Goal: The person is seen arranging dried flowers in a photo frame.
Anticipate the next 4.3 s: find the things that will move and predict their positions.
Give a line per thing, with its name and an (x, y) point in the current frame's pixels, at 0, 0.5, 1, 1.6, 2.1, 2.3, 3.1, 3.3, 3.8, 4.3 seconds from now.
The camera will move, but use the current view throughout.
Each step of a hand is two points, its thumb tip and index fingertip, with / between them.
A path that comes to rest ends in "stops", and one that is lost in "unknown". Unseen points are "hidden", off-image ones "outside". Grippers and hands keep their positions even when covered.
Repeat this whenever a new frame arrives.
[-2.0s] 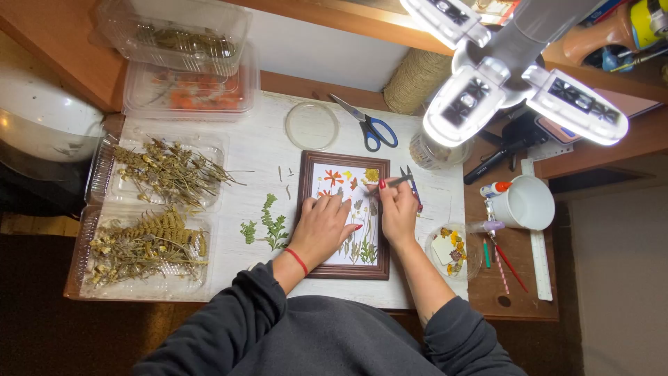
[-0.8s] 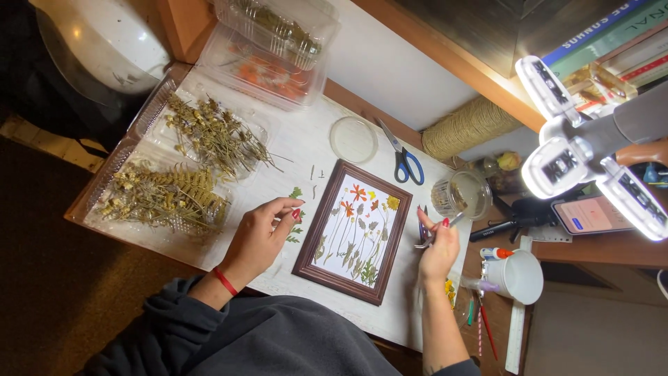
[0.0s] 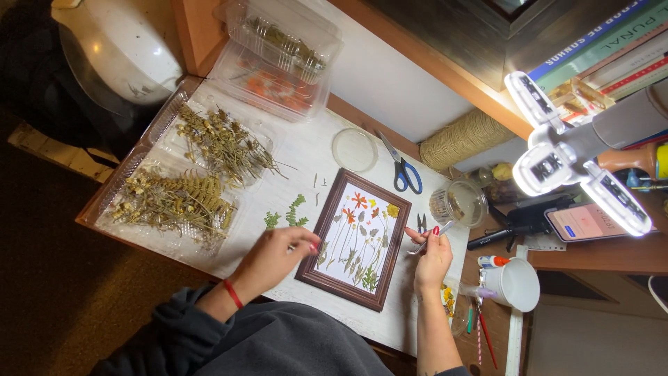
wooden photo frame with pressed flowers: (354, 239) (354, 239) (354, 239) (354, 239) (354, 239) (354, 239) (353, 235) (353, 236) (361, 237) (377, 219)
metal tweezers: (434, 236) (432, 242) (413, 248) (402, 246) (426, 243) (426, 241) (416, 266) (415, 264) (426, 264) (453, 264)
right hand: (436, 231)/(425, 237) (432, 237)/(421, 240) (413, 247)/(400, 253) (411, 239)/(391, 245) (419, 242)/(418, 237) (421, 241)/(417, 237) (416, 265)/(402, 268) (417, 262)/(403, 266) (428, 264)/(417, 267) (457, 263)/(445, 262)

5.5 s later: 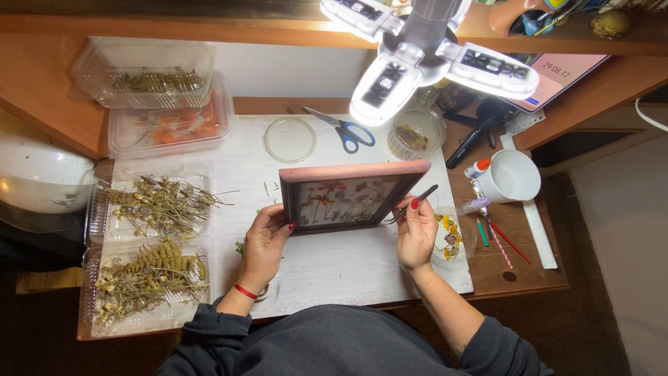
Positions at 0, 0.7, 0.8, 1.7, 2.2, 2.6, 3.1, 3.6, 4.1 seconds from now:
wooden photo frame with pressed flowers: (349, 198) (347, 197) (348, 198) (337, 184) (313, 178) (306, 162) (309, 157) (307, 156) (300, 147)
metal tweezers: (412, 205) (411, 203) (413, 204) (401, 181) (420, 176) (374, 235) (368, 230) (373, 229) (362, 239)
left hand: (292, 226)/(291, 207) (291, 224)/(290, 206) (290, 224)/(290, 206) (291, 214)/(293, 197) (274, 203)/(279, 191) (267, 194)/(269, 181) (269, 188)/(271, 173) (268, 187)/(271, 172) (263, 181)/(264, 167)
right hand: (415, 202)/(402, 207) (413, 202)/(400, 205) (414, 203)/(401, 206) (402, 182)/(392, 188) (418, 173)/(406, 179) (362, 248)/(373, 240) (358, 243)/(364, 234) (363, 241)/(367, 239) (358, 250)/(362, 248)

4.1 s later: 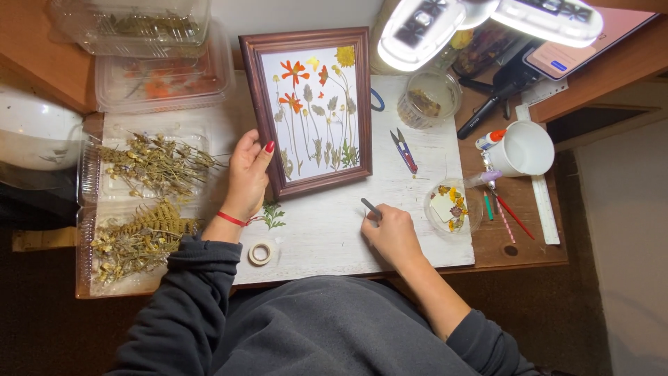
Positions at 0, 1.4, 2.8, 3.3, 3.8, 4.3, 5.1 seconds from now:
wooden photo frame with pressed flowers: (310, 111) (294, 96) (342, 203) stops
metal tweezers: (372, 210) (303, 202) (408, 238) stops
small dried stem piece: (364, 216) (276, 214) hidden hidden hidden hidden hidden
left hand: (270, 145)/(271, 130) (240, 134)/(245, 116) (301, 215)/(305, 202) (294, 214)/(292, 207) (293, 220)/(285, 209) (290, 222)/(282, 203) (258, 250)/(256, 242)
right hand: (367, 221)/(370, 219) (292, 215)/(292, 218) (395, 237)/(389, 231) (392, 236)/(390, 232) (395, 235)/(395, 232) (392, 235)/(393, 234) (403, 233)/(398, 233)

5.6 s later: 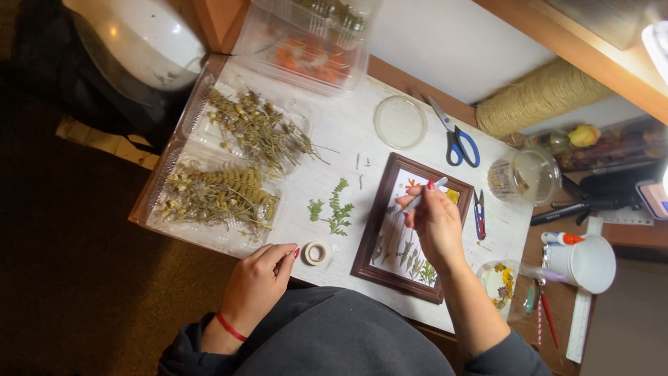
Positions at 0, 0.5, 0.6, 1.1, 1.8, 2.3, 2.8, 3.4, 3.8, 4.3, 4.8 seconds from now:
metal tweezers: (421, 197) (365, 177) (368, 176) (372, 163) (372, 161) (394, 170) (461, 205) (454, 241) (452, 238) (451, 233) (461, 241)
narrow green fern sprig: (337, 192) (337, 192) (337, 192) (337, 192) (335, 190) (353, 192) (392, 220) (400, 272) (396, 272) (397, 262) (415, 250)
left hand: (292, 255)/(292, 247) (298, 255)/(301, 244) (305, 254)/(308, 243) (311, 241)/(317, 226) (301, 224)/(304, 210) (346, 199)/(347, 179) (391, 224)/(397, 208) (435, 268)/(443, 250) (426, 269)/(442, 246) (425, 248)/(444, 244) (373, 230)/(381, 227)
right hand: (430, 187)/(412, 191) (362, 183)/(359, 176) (366, 182)/(365, 174) (371, 166)/(373, 169) (371, 164)/(372, 167) (394, 172)/(396, 178) (463, 209)/(457, 211) (457, 244)/(458, 238) (455, 242)/(454, 237) (452, 236)/(449, 229) (462, 244)/(464, 244)

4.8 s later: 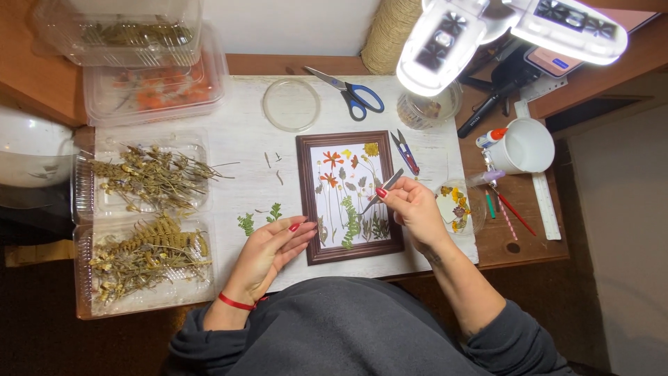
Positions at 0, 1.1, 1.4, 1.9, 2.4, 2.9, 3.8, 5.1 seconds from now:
metal tweezers: (381, 192) (376, 188) (376, 189) (376, 190) (376, 191) (373, 192) (370, 193) (364, 187)
left hand: (292, 226)/(305, 218) (336, 253)/(346, 241) (338, 255)/(351, 240) (338, 257)/(352, 241) (338, 258)/(350, 243) stops
right hand: (383, 195)/(385, 194) (378, 193)/(376, 191) (375, 193)/(375, 192) (375, 192)/(376, 192) (374, 194)/(376, 195) (371, 194)/(375, 196) (367, 195)/(372, 198) (364, 189)/(369, 186)

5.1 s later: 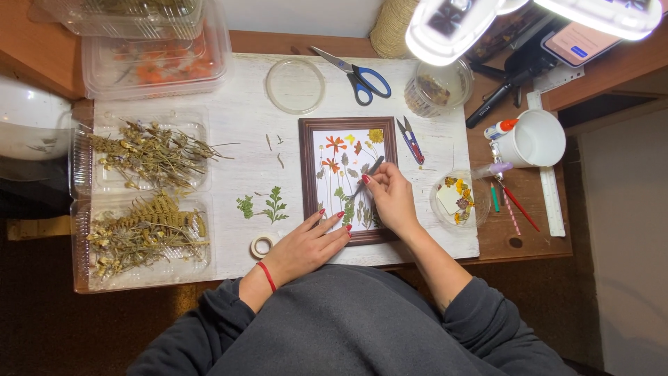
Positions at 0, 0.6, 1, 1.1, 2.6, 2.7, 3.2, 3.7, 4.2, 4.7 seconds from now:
metal tweezers: (367, 176) (363, 176) (373, 172) (361, 169) (290, 173) (290, 173) (299, 174) (325, 174) (379, 194) (377, 198)
branched green leaf sprig: (274, 205) (274, 205) (274, 205) (274, 205) (266, 212) (266, 210) (266, 207) (283, 201) (339, 201) (345, 201)
left hand: (333, 250)/(346, 235) (332, 250)/(345, 235) (304, 246)/(308, 228) (271, 249)/(272, 235) (255, 247)/(248, 236) (255, 244)/(245, 231) (256, 223)/(254, 213) (277, 216)/(275, 201) (323, 220)/(329, 202) (329, 221)/(336, 206)
right hand: (367, 178)/(372, 175) (363, 177)/(367, 174) (376, 174)/(378, 171) (364, 172)/(366, 168) (291, 175)/(296, 172) (290, 177)/(296, 175) (300, 178)/(306, 175) (324, 181)/(328, 177) (381, 196)/(378, 198) (374, 200)/(375, 203)

